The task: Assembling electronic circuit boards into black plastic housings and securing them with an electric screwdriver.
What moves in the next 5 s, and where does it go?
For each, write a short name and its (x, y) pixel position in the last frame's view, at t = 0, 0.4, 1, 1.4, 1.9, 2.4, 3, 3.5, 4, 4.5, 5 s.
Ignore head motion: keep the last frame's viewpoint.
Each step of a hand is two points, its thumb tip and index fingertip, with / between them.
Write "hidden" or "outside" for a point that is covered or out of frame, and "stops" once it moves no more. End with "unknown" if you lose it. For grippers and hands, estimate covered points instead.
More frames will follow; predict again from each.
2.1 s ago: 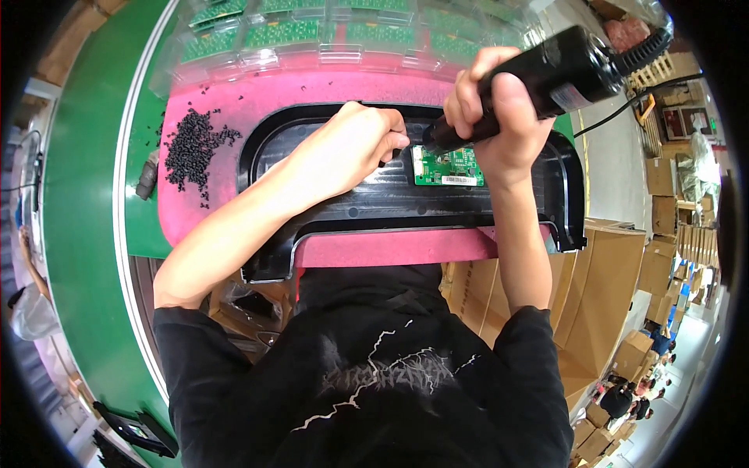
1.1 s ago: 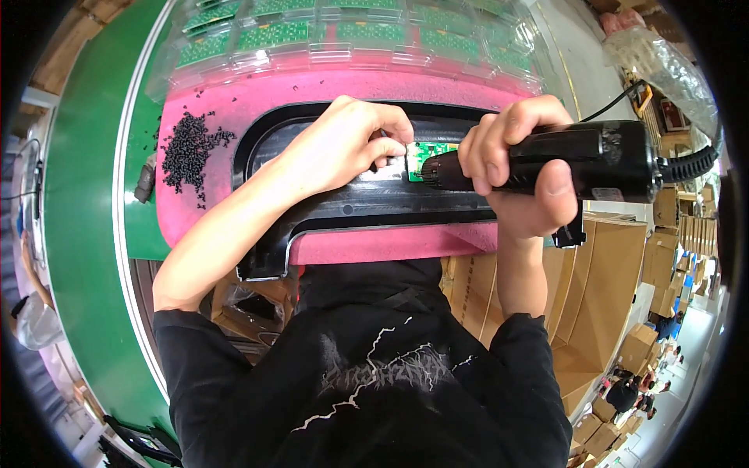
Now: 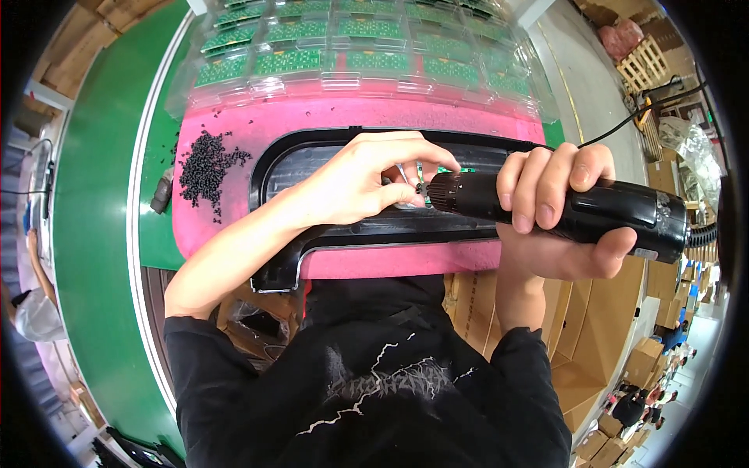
black electric screwdriver: (559, 208) (566, 217) (572, 180) (565, 161) (543, 117) (535, 120) (525, 123) stops
black plastic housing with mounted circuit board: (410, 201) (410, 201) (410, 201) (410, 201) (411, 210) (437, 197) hidden hidden (85, 288) (92, 317) (99, 334)
black plastic housing: hidden hidden hidden hidden hidden hidden (536, 254) (518, 251) (550, 253) (572, 247) (656, 262)
left hand: (420, 200)/(453, 167) (422, 217)/(452, 148) (392, 158)/(389, 137) (379, 126)/(375, 110) (315, 170)/(310, 152) (178, 257)/(180, 236) (65, 152)/(52, 141) (81, 130)/(77, 127) (118, 296)/(110, 286) (133, 278)/(111, 275) (196, 235)/(196, 212)
right hand: (639, 267)/(583, 179) (647, 271)/(603, 193) (587, 174)/(553, 149) (561, 159)/(537, 142) (582, 115)/(574, 117) (662, 217)/(670, 206) (587, 268)/(586, 266) (539, 258)/(536, 260) (516, 228)/(521, 211) (570, 259)/(575, 250) (679, 302)/(676, 293)

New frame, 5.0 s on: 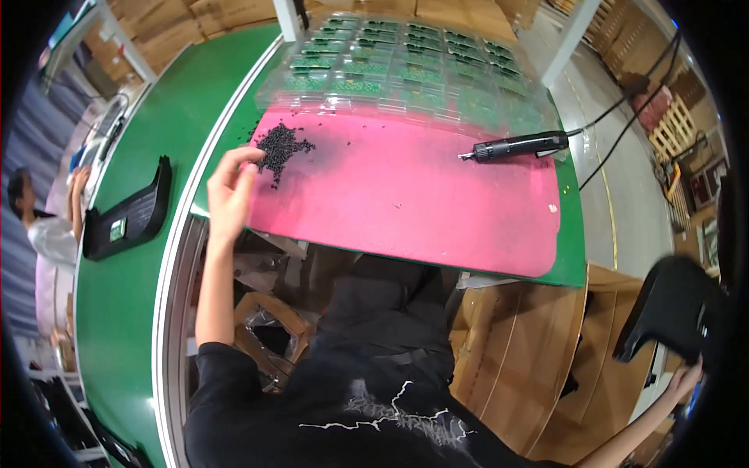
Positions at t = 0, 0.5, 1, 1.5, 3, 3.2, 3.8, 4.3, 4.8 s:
black electric screwdriver: (518, 146) (518, 146) (518, 146) (518, 146) (518, 146) (518, 146) (501, 152) (473, 101) (498, 120)
black plastic housing: (676, 310) (485, 246) (443, 215) (427, 211) stops
green circuit board: hidden hidden hidden (455, 47) (453, 197) (453, 197) (449, 188) (443, 184) (440, 168)
left hand: (256, 169)/(261, 156) (412, 178)/(419, 146) (398, 162)/(393, 154) (394, 150)/(390, 142) (417, 206)/(430, 180) (418, 205)/(430, 179) (422, 186)/(425, 175) (422, 180)/(423, 171) (426, 171)/(430, 158)
right hand: (701, 343)/(698, 333) (544, 267)/(539, 264) (483, 100)/(483, 82) (468, 60)/(467, 51) (477, 221)/(482, 189) (477, 221)/(482, 188) (540, 141)/(552, 129) (486, 81)/(475, 85) (574, 89)/(511, 74)

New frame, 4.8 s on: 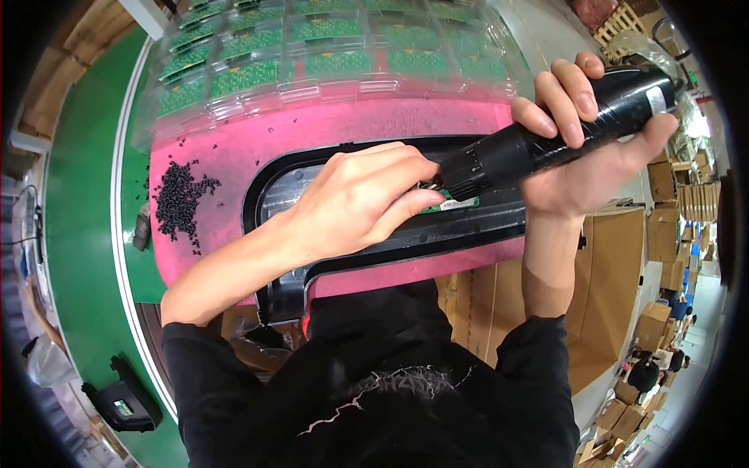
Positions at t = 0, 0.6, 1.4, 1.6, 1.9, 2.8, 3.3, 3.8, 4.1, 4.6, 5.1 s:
black electric screwdriver: (556, 131) (580, 212) (567, 230) (567, 234) (568, 238) (575, 173) (568, 168) (563, 147) (555, 194) (538, 201) (511, 166)
left hand: (427, 194)/(430, 172) (423, 212)/(415, 194) (426, 215)/(423, 202) (426, 222)/(421, 204) (427, 231)/(416, 209) (401, 228)/(381, 217) (393, 232)/(373, 220) (391, 234)/(365, 223) (415, 230)/(401, 212) (419, 196)/(424, 181) (408, 147)/(396, 149)
right hand: (674, 131)/(599, 71) (689, 289)/(658, 192) (671, 329)/(662, 239) (671, 327)/(663, 236) (663, 333)/(657, 235) (638, 231)/(564, 135) (641, 220)/(562, 133) (603, 147)/(540, 114) (667, 216)/(616, 168) (665, 284)/(623, 187) (601, 178)/(510, 118)

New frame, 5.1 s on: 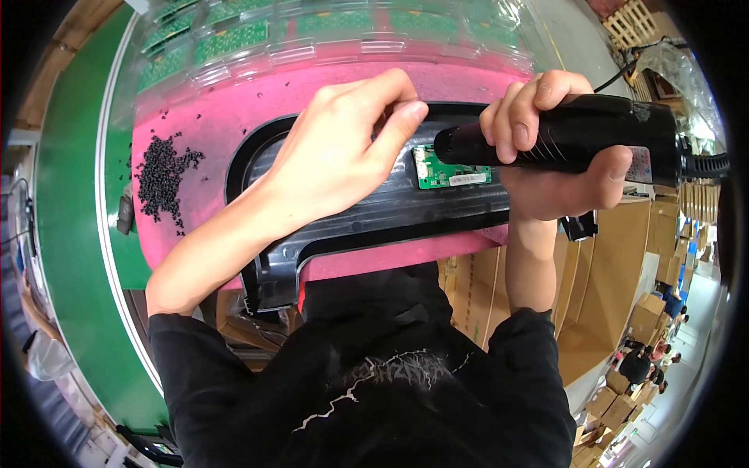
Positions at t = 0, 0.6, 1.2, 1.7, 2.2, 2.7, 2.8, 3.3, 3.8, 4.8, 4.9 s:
black electric screwdriver: (559, 138) (545, 105) (597, 187) (597, 221) (583, 219) (550, 210) (551, 206) (590, 243) (612, 249) (638, 190) (637, 192)
left hand: (416, 111)/(402, 114) (401, 150)/(395, 141) (423, 165)/(421, 152) (423, 178)/(423, 162) (421, 162)/(424, 151) (422, 154)/(412, 146) (419, 162)/(412, 149) (424, 197)/(419, 181) (431, 210)/(438, 178) (381, 118)/(369, 93) (377, 111)/(361, 85)
right hand: (641, 166)/(540, 85) (615, 138)/(493, 73) (687, 303)/(642, 160) (676, 346)/(654, 213) (652, 335)/(599, 191) (597, 317)/(518, 179) (582, 312)/(502, 179) (657, 352)/(621, 234) (668, 349)/(650, 237) (655, 215)/(590, 139) (659, 222)/(594, 141)

